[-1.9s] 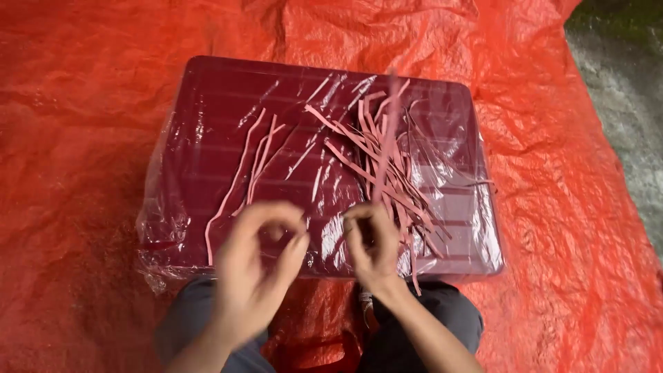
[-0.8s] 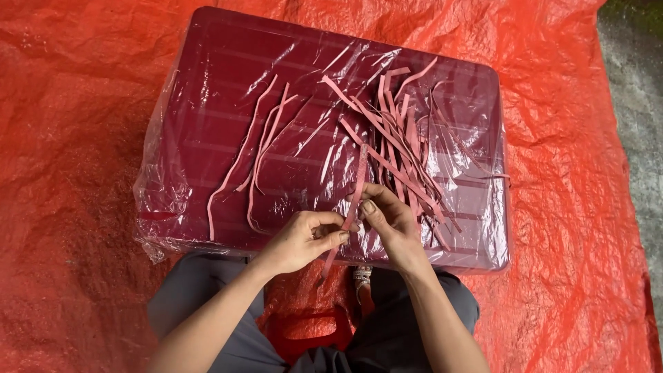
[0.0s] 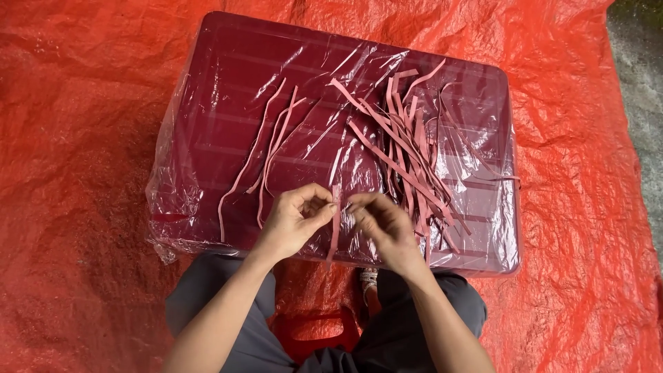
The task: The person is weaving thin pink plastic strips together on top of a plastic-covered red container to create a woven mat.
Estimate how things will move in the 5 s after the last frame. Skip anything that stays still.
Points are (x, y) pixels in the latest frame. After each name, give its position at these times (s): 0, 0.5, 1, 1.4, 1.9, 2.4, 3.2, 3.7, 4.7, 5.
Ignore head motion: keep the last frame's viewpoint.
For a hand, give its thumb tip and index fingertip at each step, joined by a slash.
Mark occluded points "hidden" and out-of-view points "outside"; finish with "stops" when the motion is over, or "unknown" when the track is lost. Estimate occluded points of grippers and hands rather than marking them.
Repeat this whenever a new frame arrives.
pink plastic strip: (336, 223) (343, 236) (330, 243) (347, 213) (396, 231) (200, 348) (259, 180) (270, 180) stops
wide pink plastic strip: (392, 164) (392, 164) (392, 164) (392, 164) (392, 164) (392, 164) (392, 163) (389, 171) (347, 247) (337, 249)
left hand: (335, 211)/(338, 207) (346, 223)/(350, 210) (343, 216)/(344, 215) (341, 217)/(348, 216) (344, 278)/(348, 286) (98, 268)/(108, 272) (266, 92)/(259, 83) (334, 145)/(325, 117) (360, 194)/(367, 174) (355, 196)/(363, 188)
right hand: (353, 215)/(348, 209) (356, 209)/(356, 204) (346, 216)/(348, 212) (351, 211)/(349, 210) (431, 176)/(426, 174) (581, 196)/(569, 204) (408, 182)/(414, 181) (397, 188)/(398, 187) (371, 183)/(369, 184) (365, 187)/(366, 189)

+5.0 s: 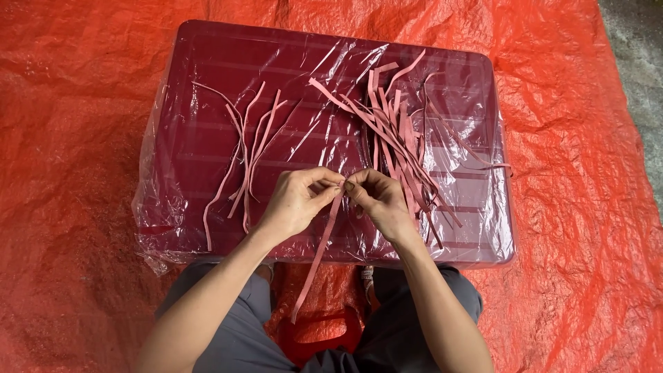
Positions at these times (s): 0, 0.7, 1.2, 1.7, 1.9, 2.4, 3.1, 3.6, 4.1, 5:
pink plastic strip: (247, 186) (247, 186) (247, 186) (247, 186) (247, 186) (247, 186) (247, 186) (247, 186) (211, 198) (182, 203)
wide pink plastic strip: (320, 249) (344, 247) (336, 252) (347, 248) (343, 248) (315, 200) (315, 172) (448, 137) stops
pile of pink plastic strips: (399, 147) (399, 147) (399, 147) (399, 147) (399, 147) (399, 147) (399, 145) (413, 151) (415, 138) (421, 146)
thin pink plastic strip: (242, 140) (242, 140) (242, 140) (242, 140) (242, 140) (242, 140) (242, 140) (242, 140) (227, 128) (220, 125)
wavy pink plastic strip: (231, 164) (231, 164) (231, 164) (231, 164) (231, 164) (231, 164) (231, 164) (231, 164) (208, 161) (181, 169)
left hand: (336, 194)/(342, 185) (330, 191)/(337, 191) (332, 187)/(339, 186) (334, 181)/(337, 179) (330, 177)/(334, 176) (289, 139)/(290, 133) (320, 150)/(315, 135) (288, 154)/(272, 122) (229, 166)/(221, 157) (225, 150)/(234, 142)
right hand: (346, 184)/(347, 186) (342, 188)/(342, 192) (347, 180)/(343, 186) (343, 180)/(339, 188) (339, 182)/(337, 188) (318, 204)/(310, 212) (376, 172)/(391, 142) (344, 192)/(352, 153) (387, 171)/(384, 151) (350, 180)/(342, 175)

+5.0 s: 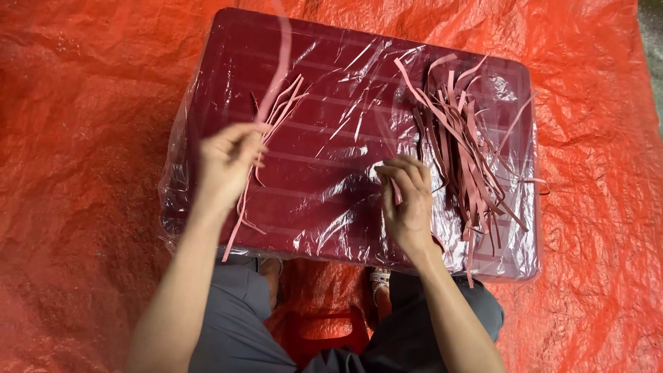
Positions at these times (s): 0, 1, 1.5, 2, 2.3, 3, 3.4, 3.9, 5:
pink plastic strip: (243, 202) (243, 202) (243, 202) (243, 202) (243, 202) (243, 202) (243, 202) (225, 163) (364, 164)
thin pink plastic strip: (263, 114) (390, 186) (398, 170) (399, 167) (384, 170) (372, 169) (374, 175) (370, 174) (380, 172)
left hand: (263, 140)/(272, 132) (372, 228)/(381, 228) (364, 233)/(364, 189) (417, 372)/(415, 364) (362, 178)/(361, 159) (380, 131)/(384, 130) (370, 145)/(370, 120) (254, 139)/(252, 134) (363, 140)/(365, 136)
right hand: (383, 180)/(376, 174) (397, 171)/(387, 164) (401, 171)/(391, 163) (404, 172)/(392, 167) (383, 180)/(370, 181) (367, 197)/(371, 184) (368, 204)/(372, 184) (368, 194)/(373, 178) (376, 192)/(380, 181)

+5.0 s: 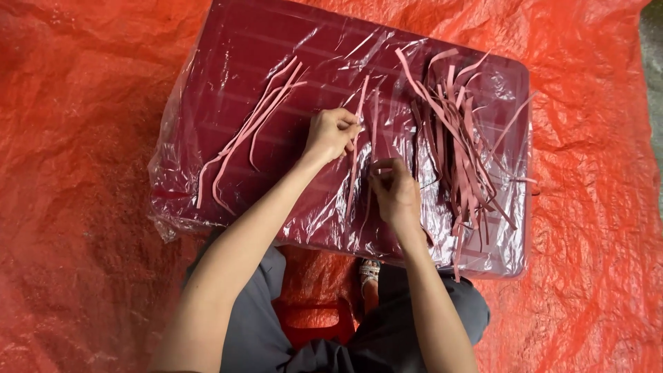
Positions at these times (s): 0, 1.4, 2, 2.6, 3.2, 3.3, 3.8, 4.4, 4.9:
pink plastic strip: (356, 145) (364, 155) (362, 158) (359, 154) (359, 154) (360, 153) (353, 155) (349, 175) (352, 171)
thin pink plastic strip: (373, 161) (369, 165) (370, 165) (366, 159) (367, 160) (368, 159) (363, 163) (361, 173) (363, 171)
wavy pink plastic strip: (240, 133) (240, 133) (240, 133) (240, 133) (240, 133) (240, 133) (240, 133) (240, 133) (234, 120)
left hand: (358, 129)/(361, 125) (361, 165)/(365, 149) (358, 171)/(362, 143) (357, 173)/(365, 152) (355, 168)/(367, 157) (352, 170)/(366, 159) (345, 157)/(364, 147) (257, 123)/(249, 107) (246, 115)/(249, 116)
right hand: (369, 181)/(373, 170) (367, 180)/(369, 165) (368, 183)/(373, 167) (365, 188)/(364, 167) (364, 187)/(365, 166) (361, 186)/(363, 166) (362, 184)/(361, 173) (365, 187)/(359, 177) (371, 185)/(369, 180)

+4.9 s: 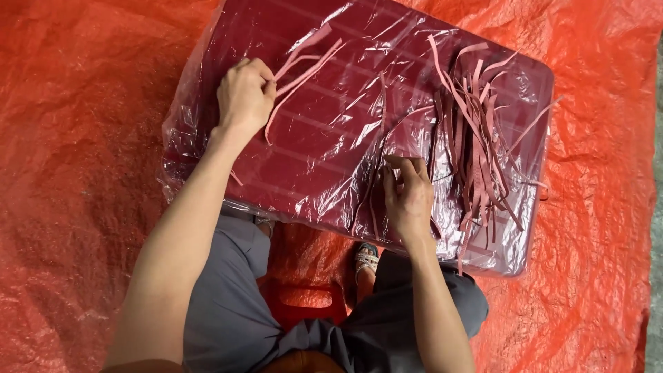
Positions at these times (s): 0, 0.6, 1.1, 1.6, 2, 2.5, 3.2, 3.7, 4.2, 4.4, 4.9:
wavy pink plastic strip: (267, 85) (260, 86) (257, 84) (348, 126) (337, 120) (363, 144) (364, 141) (366, 149) (370, 144) (371, 144) (382, 141)
left hand: (269, 84)/(272, 85) (270, 85)/(269, 69) (273, 85)/(271, 77) (352, 133)/(354, 122) (339, 115)/(333, 101) (366, 146)/(366, 140) (373, 133)/(374, 136) (370, 136)/(371, 132) (361, 158)/(365, 148) (361, 160)/(364, 148) (365, 153)/(388, 146)
right hand: (390, 170)/(390, 165) (385, 170)/(381, 158) (384, 170)/(383, 157) (381, 167)/(387, 156) (386, 163)/(392, 162) (385, 166)/(396, 153) (387, 167)/(394, 150) (387, 164)/(388, 150) (385, 167)/(385, 153) (385, 166)/(382, 156) (382, 172)/(381, 159)

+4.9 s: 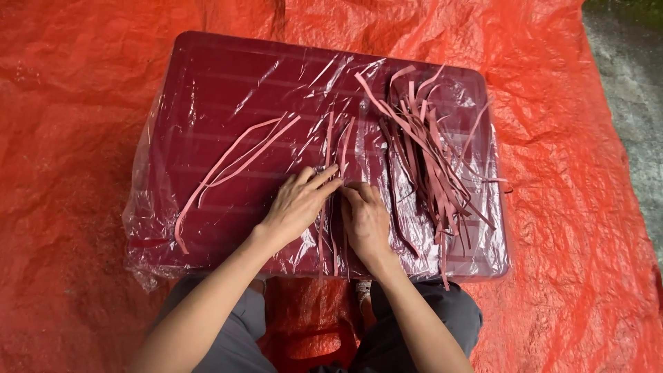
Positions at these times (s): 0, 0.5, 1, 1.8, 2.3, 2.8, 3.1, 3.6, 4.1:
pink plastic strip: (334, 192) (336, 186) (329, 185) (333, 181) (331, 185) (323, 183) stops
left hand: (321, 196)/(341, 184) (318, 194)/(336, 180) (320, 194)/(338, 179) (315, 195)/(339, 177) (319, 196)/(340, 177) (321, 200)/(333, 176) (320, 195)/(330, 172) (320, 188)/(336, 167) (326, 183)/(348, 173)
right hand: (345, 207)/(341, 195) (340, 204)/(336, 193) (332, 220)/(327, 200) (338, 220)/(326, 196) (336, 222)/(330, 197) (333, 219)/(327, 199) (333, 218)/(327, 199) (342, 222)/(328, 196) (336, 221)/(328, 202)

